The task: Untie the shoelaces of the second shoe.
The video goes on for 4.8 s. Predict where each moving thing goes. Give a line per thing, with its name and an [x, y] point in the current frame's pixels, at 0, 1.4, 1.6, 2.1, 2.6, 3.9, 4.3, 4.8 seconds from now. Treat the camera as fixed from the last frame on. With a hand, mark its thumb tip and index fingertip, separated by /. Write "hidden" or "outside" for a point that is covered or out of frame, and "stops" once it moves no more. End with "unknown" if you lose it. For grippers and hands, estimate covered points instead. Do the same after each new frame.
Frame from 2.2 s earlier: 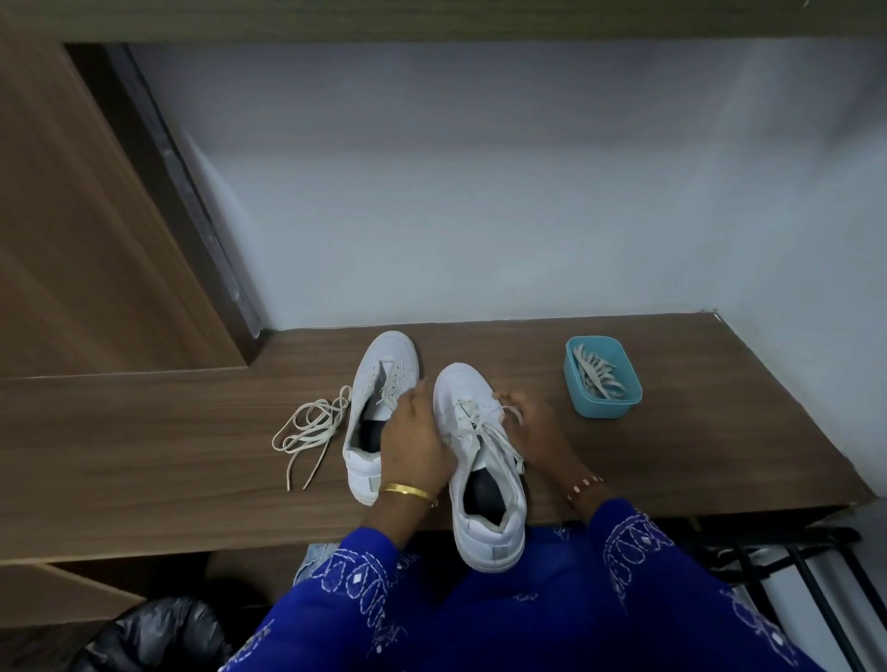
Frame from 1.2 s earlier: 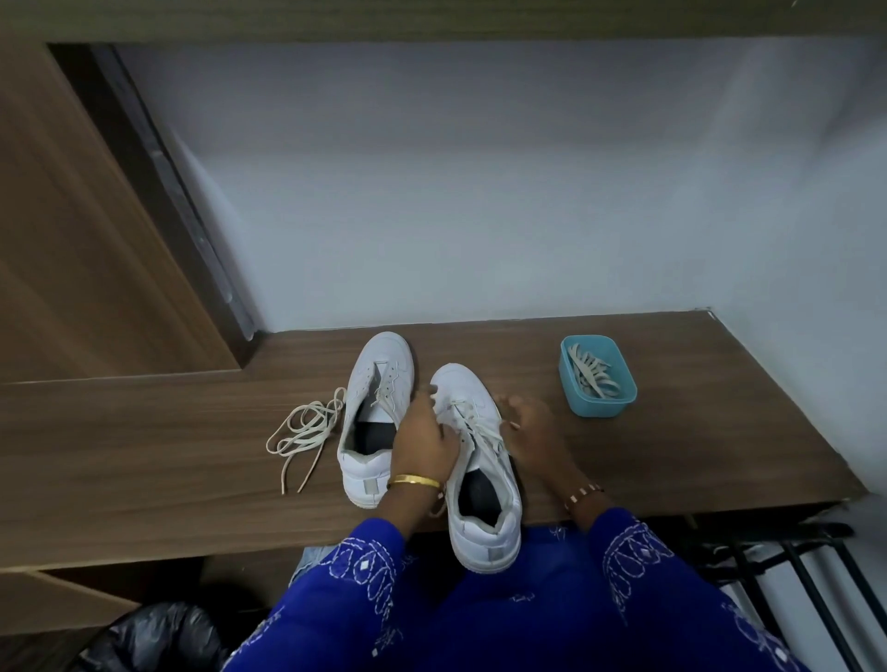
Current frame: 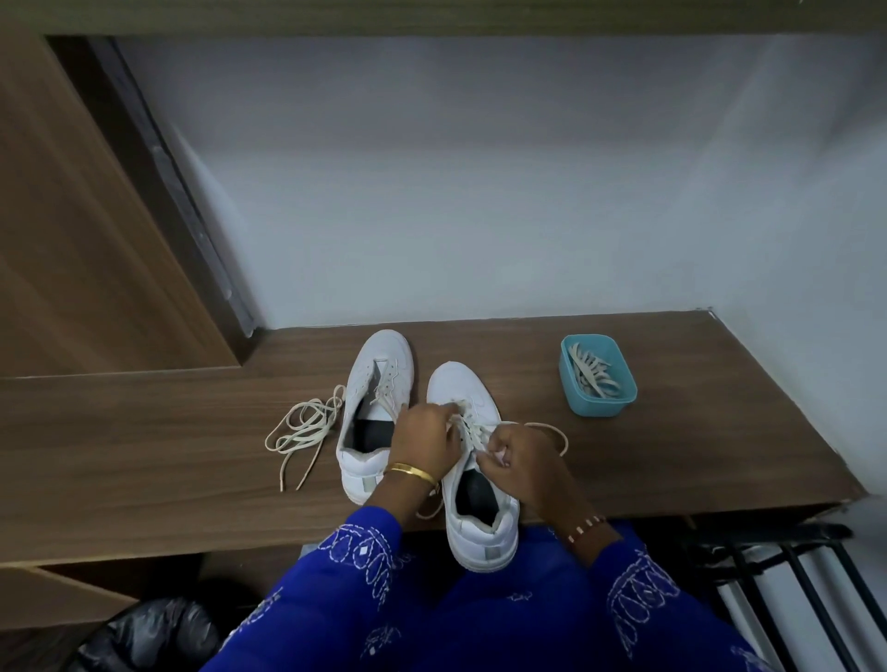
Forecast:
off-white shoelace: [474, 430] [471, 419] [471, 419] [471, 419] [472, 415] [463, 413] [466, 409] [460, 414]
left hand: [453, 421]/[455, 410] [466, 446]/[456, 439] [470, 456]/[449, 427] [427, 446]/[425, 402] [447, 409]/[442, 409] [446, 418]/[449, 424] [424, 409]/[432, 403] [446, 414]/[449, 422]
right hand: [480, 451]/[495, 454] [493, 441]/[509, 454] [496, 442]/[509, 453] [501, 440]/[512, 459] [499, 398]/[508, 415] [481, 404]/[473, 413] [497, 400]/[492, 390] [482, 409]/[478, 417]

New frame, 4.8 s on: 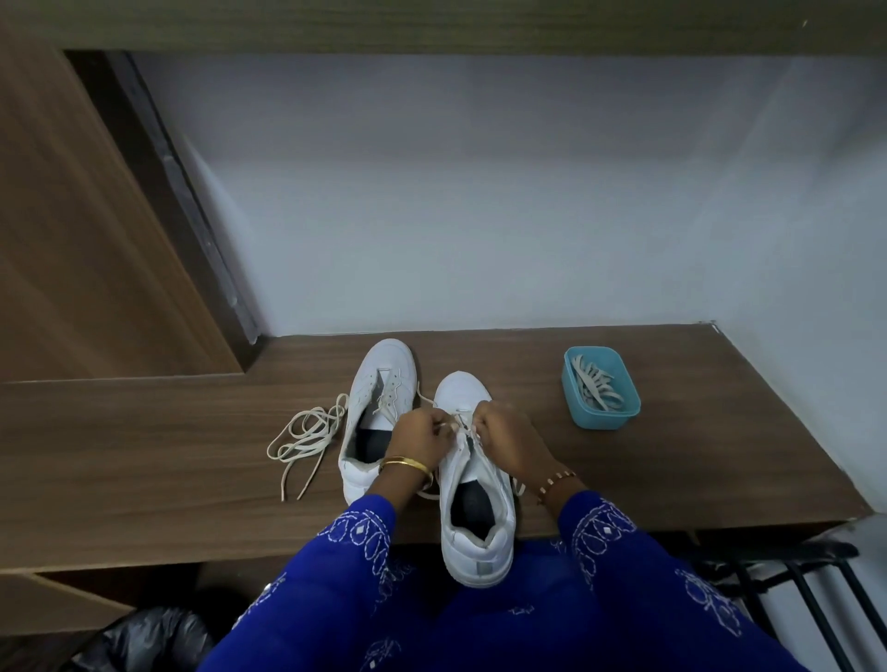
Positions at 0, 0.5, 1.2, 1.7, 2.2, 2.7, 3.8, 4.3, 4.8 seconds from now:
off-white shoelace: [463, 425] [471, 426] [467, 426] [474, 428] [463, 425] [476, 431] [474, 436] [481, 435] [472, 435]
left hand: [448, 425]/[451, 433] [412, 422]/[424, 417] [426, 410]/[442, 427] [433, 431]/[433, 396] [439, 412]/[455, 423] [444, 433]/[441, 398] [462, 433]/[457, 426] [434, 425]/[445, 431] [457, 428]/[458, 427]
right hand: [484, 420]/[481, 428] [513, 422]/[504, 423] [490, 414]/[485, 418] [504, 415]/[494, 401] [482, 426]/[482, 432] [497, 419]/[489, 410] [475, 432]/[467, 428] [504, 423]/[490, 431] [472, 427]/[470, 431]

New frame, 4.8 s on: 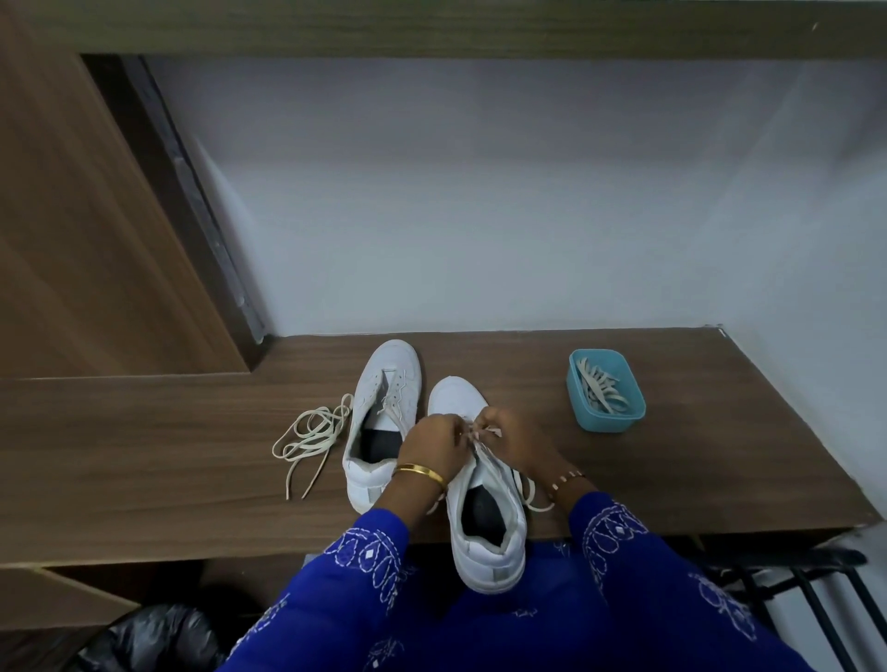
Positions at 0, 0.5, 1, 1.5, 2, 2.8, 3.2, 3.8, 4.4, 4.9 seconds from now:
off-white shoelace: [477, 436] [480, 436] [485, 441] [473, 438] [482, 438] [489, 436] [472, 434] [459, 430] [479, 430] [479, 430]
left hand: [462, 429]/[463, 428] [450, 432]/[452, 438] [427, 412]/[421, 384] [450, 435]/[451, 440] [442, 427]/[442, 409] [438, 420]/[443, 433] [428, 420]/[457, 421] [401, 391]/[408, 387] [478, 458]/[462, 440] [439, 452]/[443, 424]
right hand: [477, 428]/[474, 432] [491, 427]/[496, 437] [503, 418]/[494, 413] [478, 428]/[477, 437] [502, 419]/[496, 406] [522, 418]/[519, 420] [509, 425]/[509, 428] [488, 439]/[496, 452] [501, 449]/[516, 463] [507, 447]/[525, 462]

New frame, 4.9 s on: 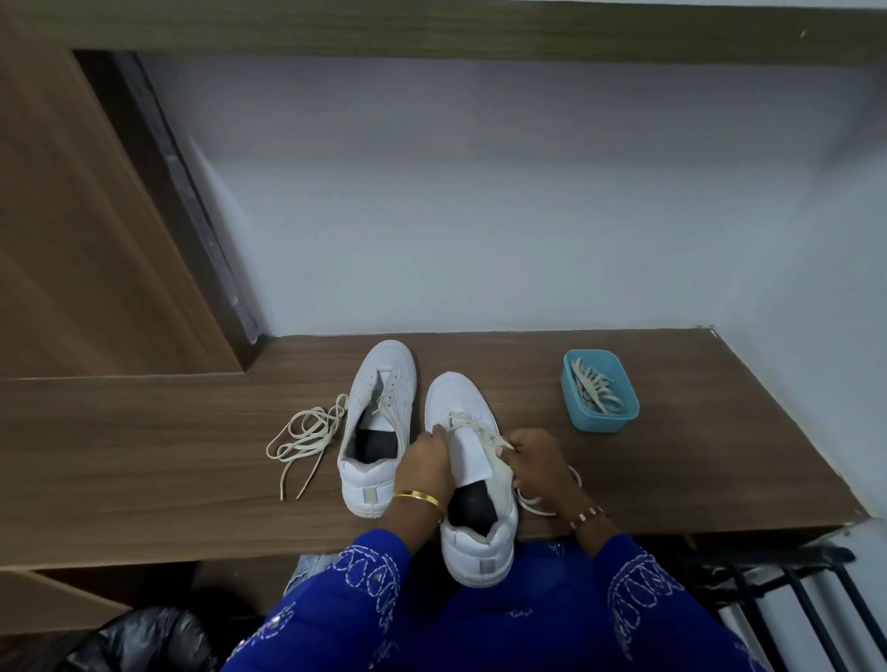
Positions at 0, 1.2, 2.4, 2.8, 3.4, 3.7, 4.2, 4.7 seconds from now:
off-white shoelace: [475, 428] [460, 424] [510, 384] [484, 409] [519, 413] [470, 422] [472, 404] [477, 349]
left hand: [434, 452]/[437, 424] [450, 465]/[450, 430] [467, 470]/[457, 428] [467, 468]/[456, 420] stops
right hand: [501, 447]/[520, 461] [470, 399]/[466, 401] [490, 327]/[485, 306] [480, 391]/[506, 410] [467, 386]/[475, 380] [475, 390]/[484, 382] [473, 389]/[484, 393] [489, 277]/[489, 293]

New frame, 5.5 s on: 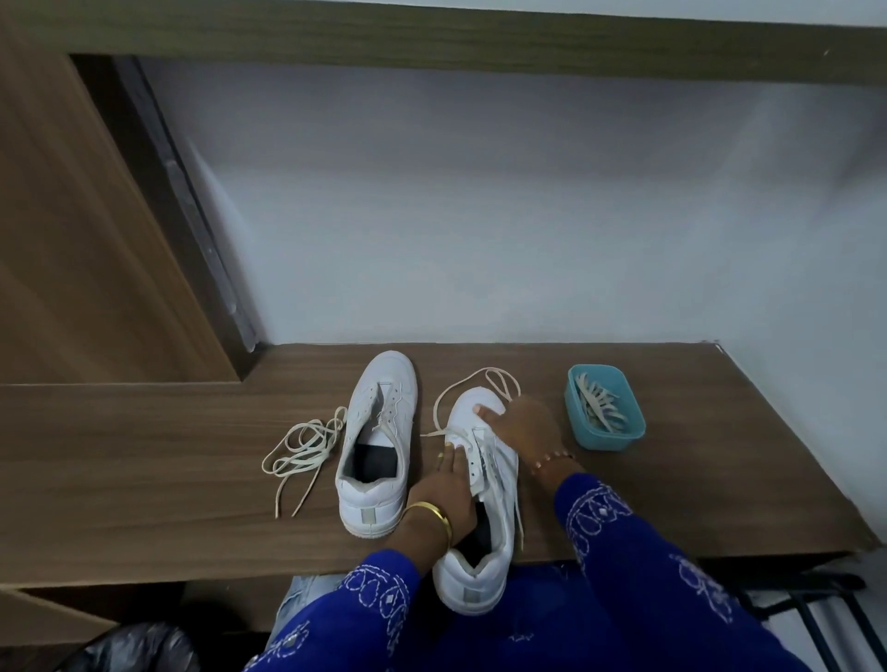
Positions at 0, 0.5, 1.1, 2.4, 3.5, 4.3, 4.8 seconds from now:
off-white shoelace: [482, 387] [474, 389] [475, 389] [440, 393] [478, 344] [463, 329] [480, 338]
left hand: [472, 491]/[460, 437] [473, 491]/[457, 437] [464, 491]/[455, 438] [467, 503]/[457, 439] [475, 503]/[457, 438] [476, 372]/[456, 346] [398, 325]/[398, 338]
right hand: [479, 401]/[506, 422] [456, 420]/[460, 417] [480, 390]/[475, 394] [457, 426]/[470, 412] [497, 290]/[492, 288] [470, 263]/[467, 266] [562, 326]/[555, 329]

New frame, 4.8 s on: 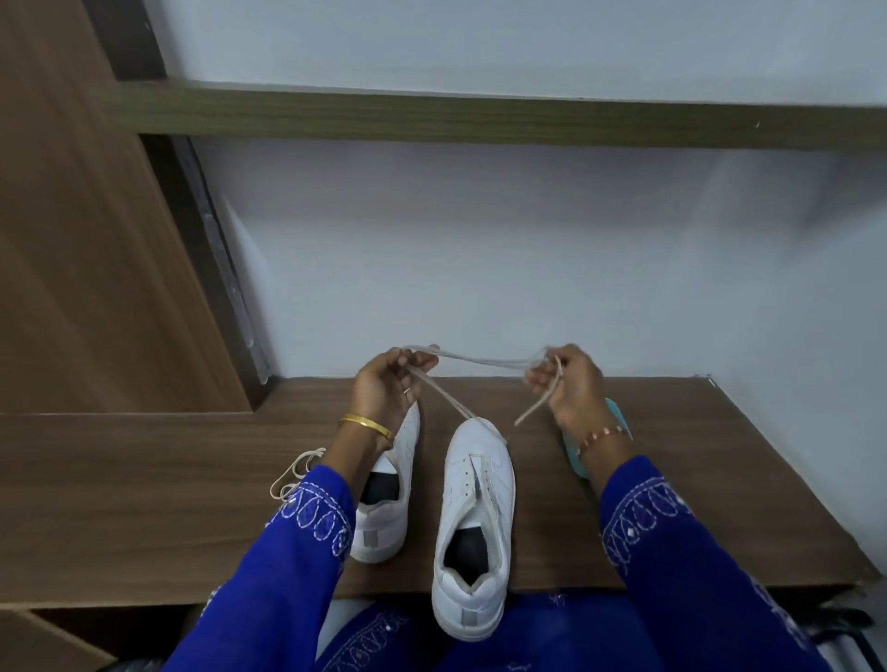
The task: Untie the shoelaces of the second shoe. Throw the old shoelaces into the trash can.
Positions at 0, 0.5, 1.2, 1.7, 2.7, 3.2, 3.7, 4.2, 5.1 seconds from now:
white sneaker: [473, 527] [473, 527] [473, 527] [473, 527] [473, 527] [472, 524] [470, 519] [491, 466] [485, 446]
white sneaker: [385, 477] [385, 477] [385, 477] [385, 477] [385, 477] [379, 459] [380, 464] [426, 453] [423, 456]
off-white shoelace: [474, 364] [470, 364] [467, 361] [364, 363] [325, 450] [302, 476] [302, 476] [302, 476] [318, 458]
left hand: [401, 354]/[400, 364] [448, 334]/[452, 340] [426, 347]/[433, 350] [315, 393]/[325, 389] [310, 450]/[315, 441] [402, 467]/[393, 477] [404, 503]/[401, 487] [451, 497]/[452, 481] [335, 474]/[307, 447]
right hand: [550, 355]/[543, 357] [469, 426]/[477, 405] [510, 358]/[497, 355] [382, 348]/[387, 358] [340, 417]/[337, 416] [454, 485]/[475, 461] [482, 482]/[485, 470] [515, 443]/[517, 441] [344, 435]/[342, 435]

